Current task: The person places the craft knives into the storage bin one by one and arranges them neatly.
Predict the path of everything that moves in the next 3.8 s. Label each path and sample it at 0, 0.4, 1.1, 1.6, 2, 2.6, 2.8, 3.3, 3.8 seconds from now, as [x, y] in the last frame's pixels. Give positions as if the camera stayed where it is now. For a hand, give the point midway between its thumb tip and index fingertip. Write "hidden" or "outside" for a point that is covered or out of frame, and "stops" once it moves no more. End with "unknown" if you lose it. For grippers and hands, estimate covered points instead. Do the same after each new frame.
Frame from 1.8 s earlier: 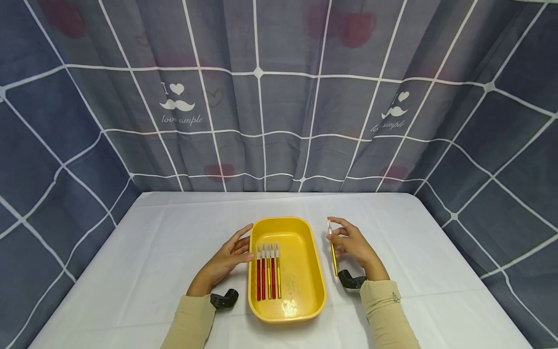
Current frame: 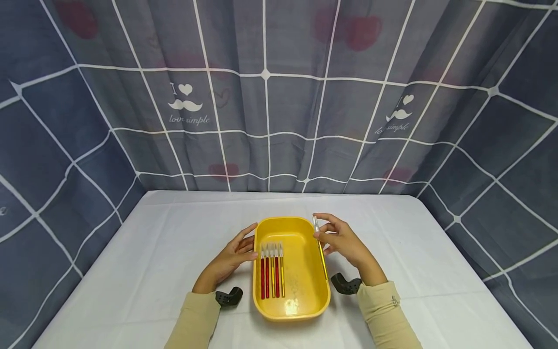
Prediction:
gold craft knife with clear cap: [320, 248] [311, 250] [298, 255] [293, 259] [290, 260] [287, 264] stops
right hand: [312, 227] [303, 229] [290, 235] [286, 238] [283, 240] [281, 247] [281, 248] [281, 251] [284, 245]

